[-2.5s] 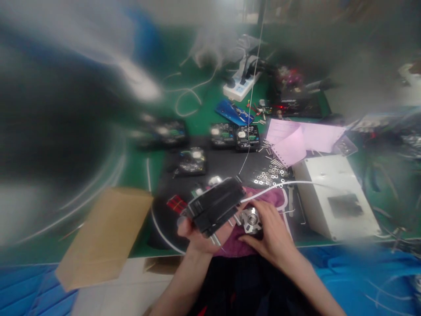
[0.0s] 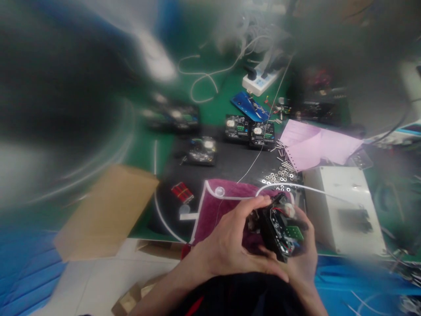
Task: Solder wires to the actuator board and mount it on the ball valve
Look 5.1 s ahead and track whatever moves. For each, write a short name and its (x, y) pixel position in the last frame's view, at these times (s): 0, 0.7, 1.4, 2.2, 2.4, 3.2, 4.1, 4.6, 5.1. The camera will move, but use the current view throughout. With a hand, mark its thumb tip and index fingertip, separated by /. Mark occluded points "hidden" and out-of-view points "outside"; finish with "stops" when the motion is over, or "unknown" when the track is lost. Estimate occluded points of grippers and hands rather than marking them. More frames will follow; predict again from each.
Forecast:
black actuator with circuit board and white cable: (278, 227) (264, 229) (267, 231) (244, 217) (242, 217) (246, 216) stops
left hand: (280, 281)/(265, 202) (249, 253)/(253, 197) (258, 248)/(270, 204) (247, 250)/(237, 193) (247, 249)/(238, 193) (243, 237)/(249, 193) (248, 237)/(250, 193) (249, 236)/(249, 192) (247, 236)/(247, 191)
right hand: (263, 240)/(295, 209) (267, 246)/(294, 224) (263, 238)/(271, 210) (255, 230)/(263, 206) (255, 230)/(264, 207) stops

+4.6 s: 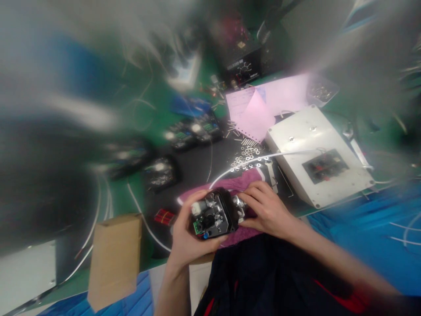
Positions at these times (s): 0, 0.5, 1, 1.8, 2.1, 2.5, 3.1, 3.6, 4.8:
black actuator with circuit board and white cable: (214, 215) (211, 216) (215, 222) (218, 220) (219, 219) (213, 220) (223, 217) (217, 221) (228, 221)

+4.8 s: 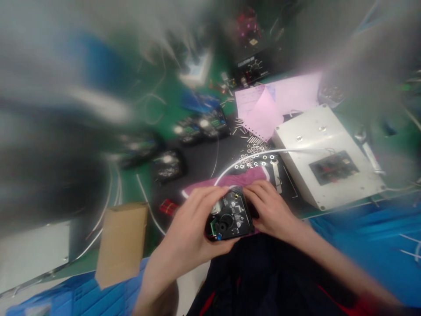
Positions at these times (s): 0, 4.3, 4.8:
left hand: (233, 231)/(229, 191) (237, 284)/(226, 235) (234, 267)/(223, 227)

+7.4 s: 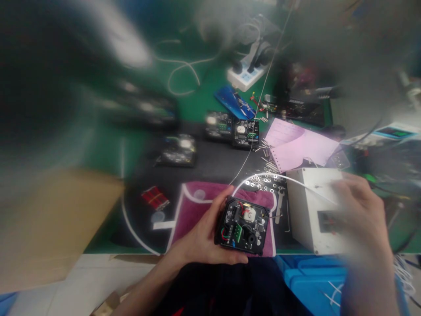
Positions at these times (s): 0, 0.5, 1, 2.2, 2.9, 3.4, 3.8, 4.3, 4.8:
black actuator with circuit board and white cable: (243, 226) (243, 225) (244, 223) (244, 226) (247, 225) (279, 234) (280, 239) (281, 234) (280, 229)
left hand: (241, 268)/(228, 189) (245, 263)/(237, 196) (244, 258)/(235, 196) (233, 238)/(235, 214) (234, 237)/(237, 211) (244, 239)/(242, 205) (246, 241)/(248, 210) (248, 245)/(246, 208) (247, 247)/(244, 208)

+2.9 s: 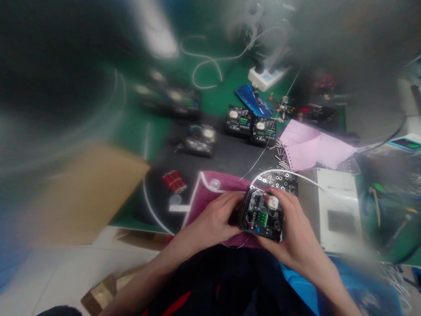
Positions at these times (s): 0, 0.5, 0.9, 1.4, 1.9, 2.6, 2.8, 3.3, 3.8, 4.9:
black actuator with circuit board and white cable: (262, 214) (289, 227) (290, 232) (292, 228) (290, 223) (286, 221) (277, 222) (276, 223) (259, 214) (259, 213)
silver metal ball valve: hidden (253, 212) (254, 215) (254, 213) (252, 212) (249, 214) (242, 211) (243, 212) hidden hidden
left hand: (247, 225)/(252, 201) (256, 228)/(256, 197) (259, 229)/(262, 202) (260, 233)/(260, 200) (259, 235)/(258, 199) (258, 234)/(257, 197) (246, 206)/(251, 202) (244, 199)/(250, 206) (237, 211)/(243, 189) (245, 213)/(249, 192)
right hand: (262, 230)/(270, 192) (275, 242)/(299, 210) (274, 243)/(297, 213) (276, 243)/(298, 210) (276, 240)/(294, 205) (265, 237)/(285, 205) (257, 239)/(279, 207) (255, 237)/(279, 208) (251, 239)/(277, 196) (351, 194)/(350, 191)

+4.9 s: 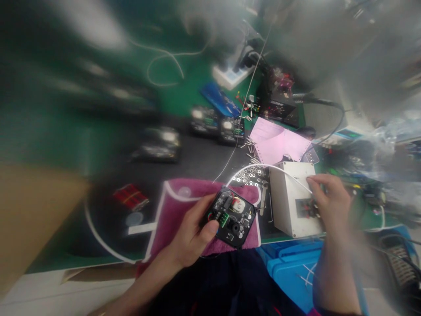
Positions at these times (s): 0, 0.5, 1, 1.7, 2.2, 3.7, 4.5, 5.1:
black actuator with circuit board and white cable: (232, 217) (231, 217) (236, 217) (265, 222) (265, 239) (236, 197) (238, 199) (238, 199)
silver metal ball valve: hidden hidden hidden (230, 226) (223, 242) (236, 231) (234, 227) (232, 227)
left hand: (217, 220)/(221, 197) (218, 219)/(222, 196) (225, 221)/(227, 198) (243, 249)/(236, 210) (236, 256)/(233, 228) (238, 245)/(231, 223) (234, 236)/(218, 202) (238, 236)/(221, 197)
right hand: (312, 182)/(312, 180) (312, 181)/(311, 179) (313, 199)/(315, 186) (257, 239)/(267, 200) (247, 263)/(265, 211) (225, 221)/(235, 171) (246, 212)/(250, 192) (243, 212)/(250, 193)

